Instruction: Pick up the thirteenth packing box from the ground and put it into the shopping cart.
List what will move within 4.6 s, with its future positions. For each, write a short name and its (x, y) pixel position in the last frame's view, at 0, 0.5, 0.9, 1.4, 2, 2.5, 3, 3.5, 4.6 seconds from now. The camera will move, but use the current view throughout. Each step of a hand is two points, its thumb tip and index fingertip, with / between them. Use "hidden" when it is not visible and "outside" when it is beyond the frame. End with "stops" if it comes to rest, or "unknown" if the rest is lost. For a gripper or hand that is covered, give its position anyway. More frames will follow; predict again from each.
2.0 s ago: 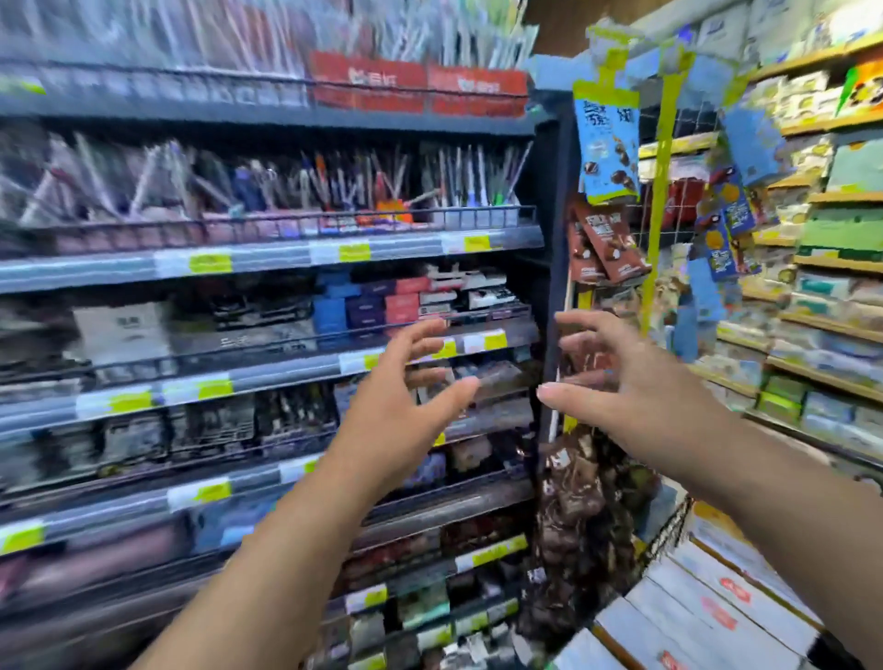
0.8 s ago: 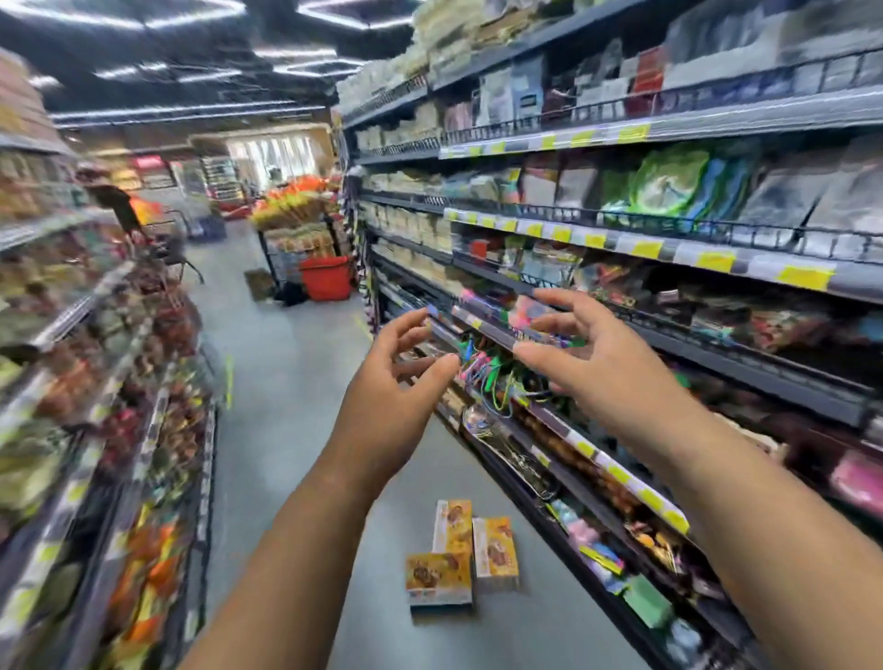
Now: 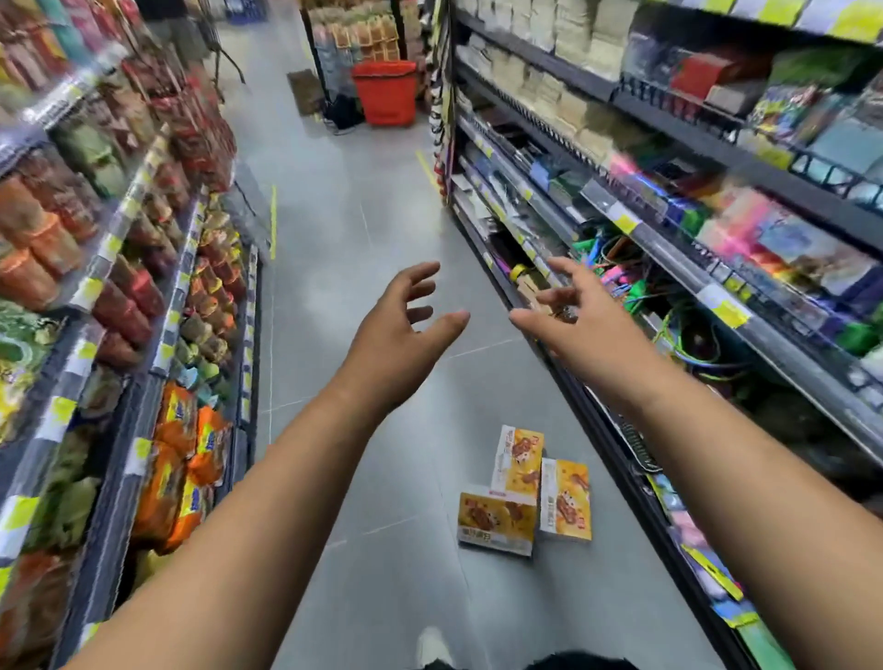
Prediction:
yellow and white snack box: (497, 521) (497, 521) (497, 521) (495, 516) (493, 504) (526, 351) (656, 200) hidden hidden
left hand: (461, 302)/(437, 257) (495, 313)/(481, 298) (489, 406)/(475, 394) (477, 493)/(463, 478) (472, 490)/(463, 465) (500, 331)/(495, 294) (600, 172)/(614, 102) unknown
right hand: (510, 309)/(541, 258) (518, 320)/(536, 309) (503, 410)/(518, 406) (502, 505)/(527, 489) (503, 497)/(522, 481) (539, 352)/(569, 331) (666, 208)/(756, 163) unknown

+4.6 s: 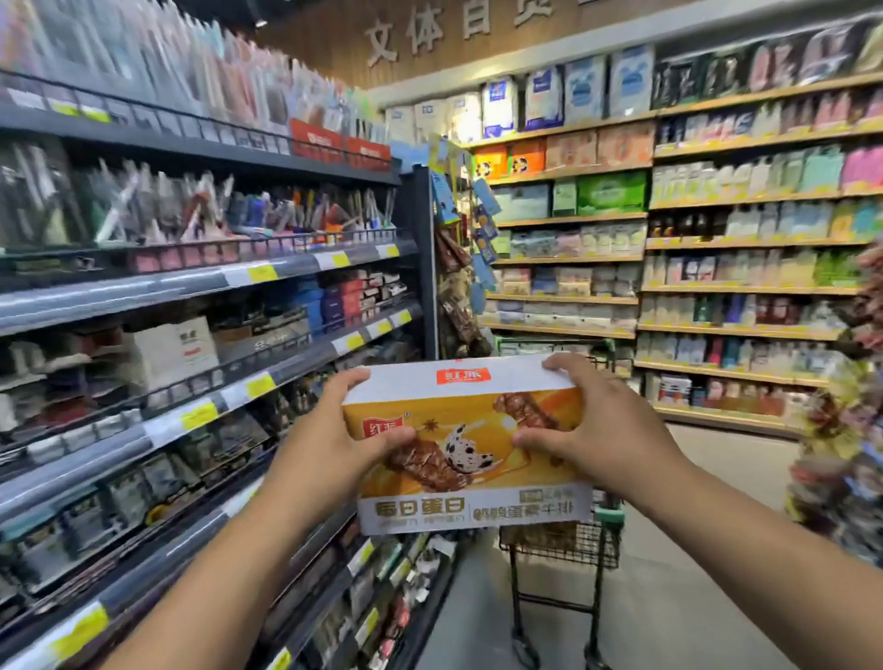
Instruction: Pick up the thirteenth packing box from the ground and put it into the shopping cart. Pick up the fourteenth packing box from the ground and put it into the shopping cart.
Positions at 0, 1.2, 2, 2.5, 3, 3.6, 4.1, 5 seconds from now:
yellow and white snack box: (469, 445) (548, 365) (532, 386) (533, 383) (538, 385) (538, 385) hidden hidden
left hand: (415, 425)/(375, 369) (530, 359)/(515, 342) (518, 387)/(509, 375) (521, 386)/(510, 373) (526, 305)/(516, 298) (548, 264)/(527, 250) (505, 296)/(466, 268) unknown
right hand: (505, 433)/(538, 360) (562, 361)/(573, 344) (545, 390)/(552, 377) (546, 385)/(553, 373) (546, 307)/(552, 292) (561, 259)/(555, 236) (511, 289)/(472, 250) unknown

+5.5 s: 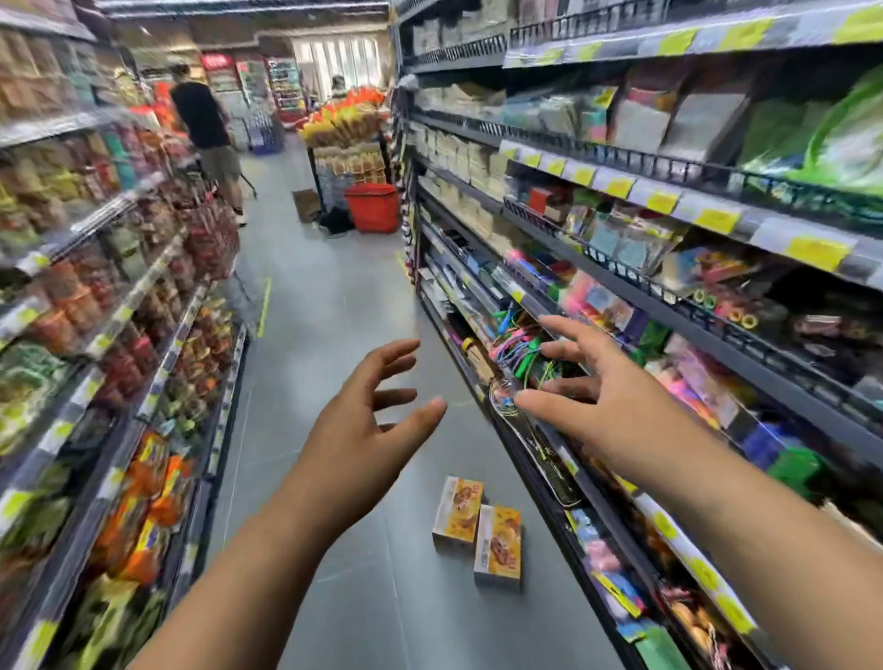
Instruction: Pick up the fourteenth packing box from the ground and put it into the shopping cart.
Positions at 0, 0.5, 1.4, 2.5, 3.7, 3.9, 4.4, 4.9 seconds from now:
yellow and white snack box: (458, 511) (458, 511) (458, 511) (464, 504) (479, 358) (461, 342) (346, 444) hidden
left hand: (442, 391)/(423, 331) (416, 279)/(415, 252) (451, 337)/(457, 324) (458, 497)/(468, 483) (477, 345)/(499, 330) (463, 324)/(493, 307) (413, 407)/(475, 349) unknown
right hand: (512, 387)/(531, 309) (438, 283)/(460, 248) (455, 353)/(476, 343) (455, 499)/(479, 527) (463, 384)/(504, 394) (450, 380)/(490, 387) (296, 533)/outside unknown

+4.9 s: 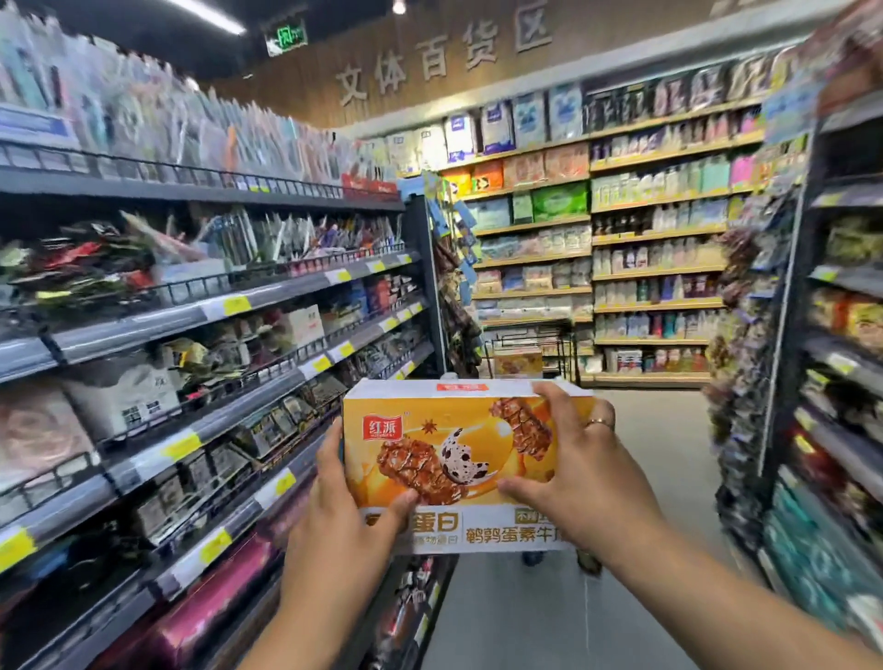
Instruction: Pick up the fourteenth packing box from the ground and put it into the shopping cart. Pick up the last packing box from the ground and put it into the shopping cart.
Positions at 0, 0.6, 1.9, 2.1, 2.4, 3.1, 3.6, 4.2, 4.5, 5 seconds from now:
yellow and white snack box: (466, 466) (528, 391) (520, 338) (521, 342) (519, 358) (512, 350) (512, 350) hidden hidden hidden
left hand: (419, 485)/(335, 414) (505, 406)/(461, 360) (511, 352)/(490, 334) (513, 359)/(494, 342) (512, 378)/(491, 362) (512, 368)/(497, 350) (499, 316)/(485, 296) (468, 321)/(450, 301) (451, 359)/(427, 338) (418, 568)/(375, 548)
right hand: (492, 479)/(539, 379) (543, 402)/(563, 357) (532, 346)/(537, 328) (532, 353)/(537, 337) (530, 373)/(534, 357) (533, 365)/(536, 350) (506, 317)/(507, 298) (473, 326)/(457, 301) (455, 366)/(426, 336) (430, 542)/(358, 507)

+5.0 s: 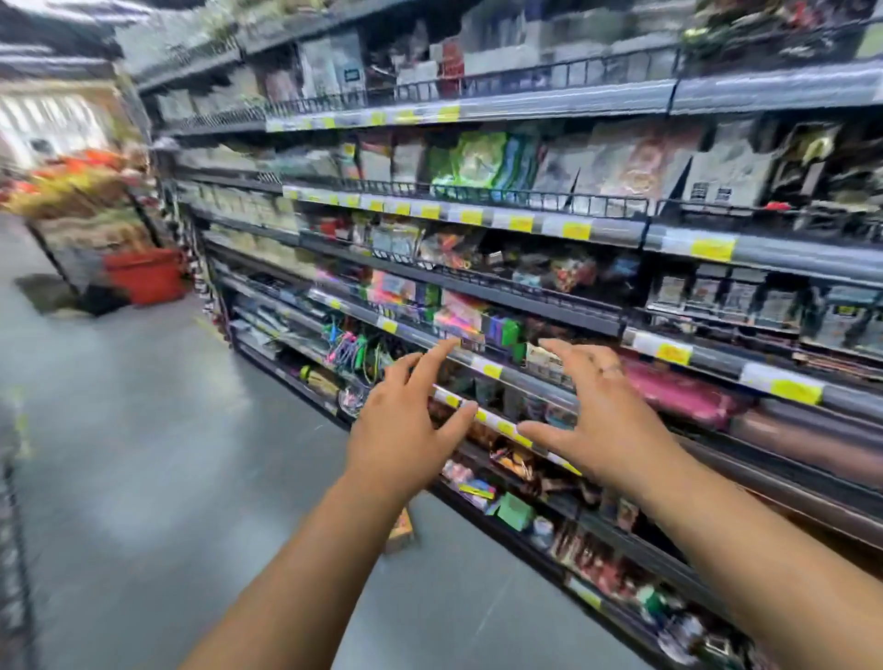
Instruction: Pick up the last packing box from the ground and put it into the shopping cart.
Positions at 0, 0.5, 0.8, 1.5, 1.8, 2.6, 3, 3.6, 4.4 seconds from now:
yellow and white snack box: (399, 529) (399, 529) (399, 529) (399, 529) (399, 529) (388, 505) (384, 430) (437, 348) outside
left hand: (475, 400)/(455, 331) (354, 323)/(335, 279) (323, 321)/(307, 289) (352, 407)/(350, 391) (369, 480)/(365, 467) (381, 487)/(372, 477) (370, 411)/(359, 406) (403, 320)/(401, 309) outside
right hand: (516, 425)/(538, 338) (380, 333)/(391, 282) (344, 331)/(354, 292) (360, 417)/(372, 399) (378, 490)/(395, 471) (386, 516)/(407, 501) (376, 437)/(402, 421) (410, 361)/(450, 331) unknown

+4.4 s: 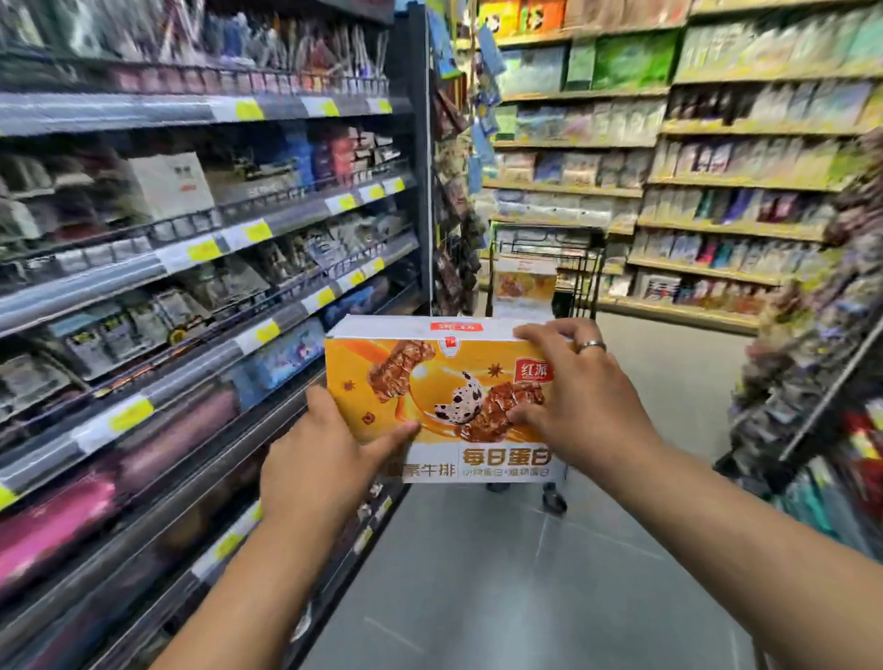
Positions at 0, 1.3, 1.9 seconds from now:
yellow and white snack box: (448, 399) (528, 266) (523, 296)
left hand: (421, 427)/(338, 413) (514, 264)/(494, 263) (504, 295)/(487, 292)
right hand: (506, 408)/(514, 324) (552, 261)/(554, 240) (547, 299)/(543, 281)

